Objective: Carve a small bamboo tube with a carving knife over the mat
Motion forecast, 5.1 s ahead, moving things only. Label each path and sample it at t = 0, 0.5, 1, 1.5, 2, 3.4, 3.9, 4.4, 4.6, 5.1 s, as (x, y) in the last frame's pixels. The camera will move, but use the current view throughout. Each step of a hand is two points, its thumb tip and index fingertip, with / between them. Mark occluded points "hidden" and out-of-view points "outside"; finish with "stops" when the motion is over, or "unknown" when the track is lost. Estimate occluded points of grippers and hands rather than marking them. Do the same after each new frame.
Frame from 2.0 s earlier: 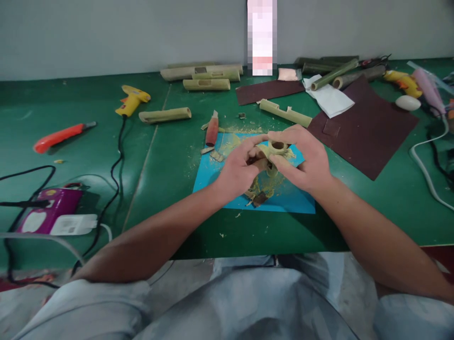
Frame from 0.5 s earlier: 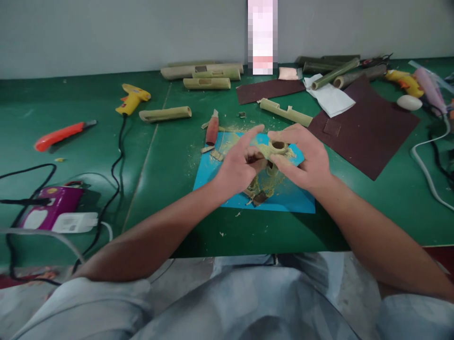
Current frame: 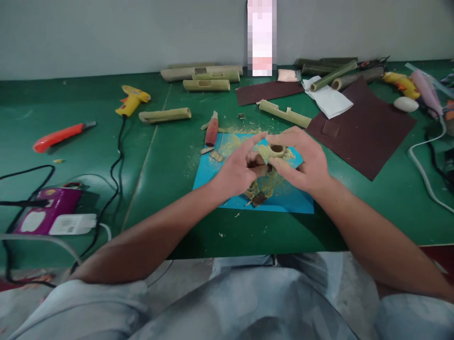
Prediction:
small folded brown sandpaper piece: (258, 163) (261, 161) (261, 163) (260, 162) (261, 164) (260, 163) (259, 163) (261, 165) (262, 170) (263, 171)
left hand: (273, 168)/(269, 133) (276, 164)/(268, 165) (279, 164)/(263, 173) (277, 163)/(262, 173) (274, 166)/(263, 174) (272, 164)/(259, 173) (271, 166)/(259, 173) (271, 169)/(262, 176) stops

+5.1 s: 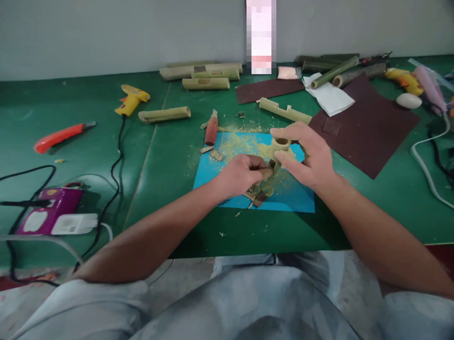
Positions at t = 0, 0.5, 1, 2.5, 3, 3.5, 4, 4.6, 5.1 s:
small folded brown sandpaper piece: (263, 170) (259, 162) (257, 159) (265, 163) (264, 166) (262, 161) (264, 162) (266, 165) (266, 165)
left hand: (270, 170)/(261, 177) (272, 165)/(261, 169) (268, 159)/(263, 160) (267, 166)/(273, 166) (268, 169)/(273, 169) (263, 166)/(267, 163) (265, 168)/(272, 163) (268, 170)/(273, 167) (269, 172)/(275, 168)

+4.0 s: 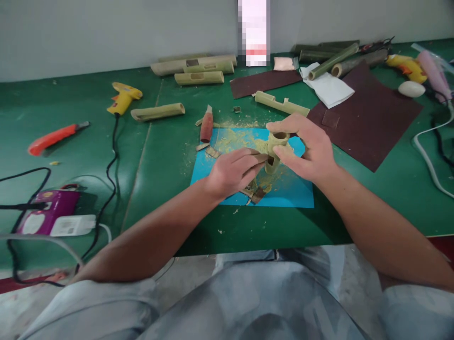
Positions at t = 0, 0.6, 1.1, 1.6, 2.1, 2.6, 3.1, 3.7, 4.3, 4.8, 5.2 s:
short bamboo tube with cut slot: (273, 156) (272, 155) (272, 156) (271, 154) (267, 141) (268, 149) (265, 151) (277, 141) (279, 145) (279, 150) (278, 152)
small folded brown sandpaper piece: (260, 158) (262, 161) (263, 161) (248, 157) (244, 148) hidden hidden (247, 165) (254, 165) (256, 162) (258, 161)
left hand: (262, 165)/(268, 159) (265, 166)/(270, 163) (266, 168)/(272, 164) (258, 154)/(258, 157) (250, 150)/(253, 133) (254, 160)/(271, 146) (251, 166)/(257, 149) (255, 162)/(265, 157) (260, 164)/(268, 159) stops
right hand: (276, 148)/(265, 133) (273, 147)/(263, 132) (274, 149)/(263, 134) (276, 146)/(271, 128) (285, 137)/(289, 122) (264, 158)/(268, 151) (266, 161)/(264, 151) (274, 141)/(284, 134) (281, 138)/(281, 122) (279, 138)/(282, 130) (278, 140)/(270, 126)

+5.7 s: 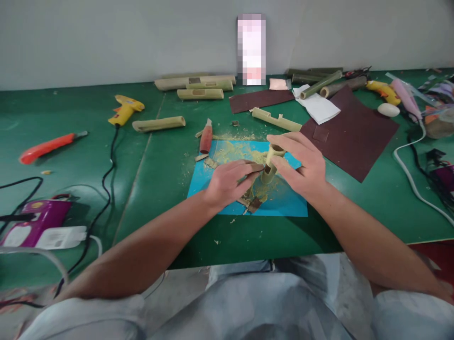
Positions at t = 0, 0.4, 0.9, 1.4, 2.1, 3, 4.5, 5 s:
small folded brown sandpaper piece: (255, 169) (255, 172) (256, 174) (245, 167) (255, 176) (255, 176) (251, 175) (248, 170)
left hand: (259, 172)/(265, 170) (259, 174)/(264, 171) (261, 174)/(265, 177) (250, 165)/(253, 164) (263, 175)/(266, 178) (267, 174)/(263, 179) (258, 173)/(260, 175) (256, 169)/(257, 175)
right hand: (275, 157)/(264, 143) (269, 161)/(257, 149) (267, 164)/(255, 152) (270, 160)/(258, 149) (269, 162)/(257, 151) (268, 161)/(256, 150) (267, 160)/(258, 144) (264, 159)/(255, 145)

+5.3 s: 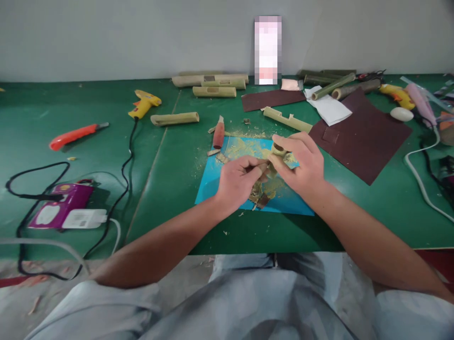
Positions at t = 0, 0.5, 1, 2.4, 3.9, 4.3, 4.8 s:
small folded brown sandpaper piece: (259, 166) (259, 169) (263, 167) (259, 168) (249, 160) stops
left hand: (265, 167)/(267, 171) (265, 168)/(267, 173) (266, 164)/(268, 165) (262, 169)/(268, 170) (255, 160)/(257, 158) (261, 163)/(260, 162) (260, 163)/(258, 165)
right hand: (275, 156)/(270, 142) (275, 154)/(271, 140) (277, 151)/(275, 139) (278, 154)/(275, 141) (271, 169)/(264, 159) (273, 170)/(269, 166) (269, 173)/(269, 172)

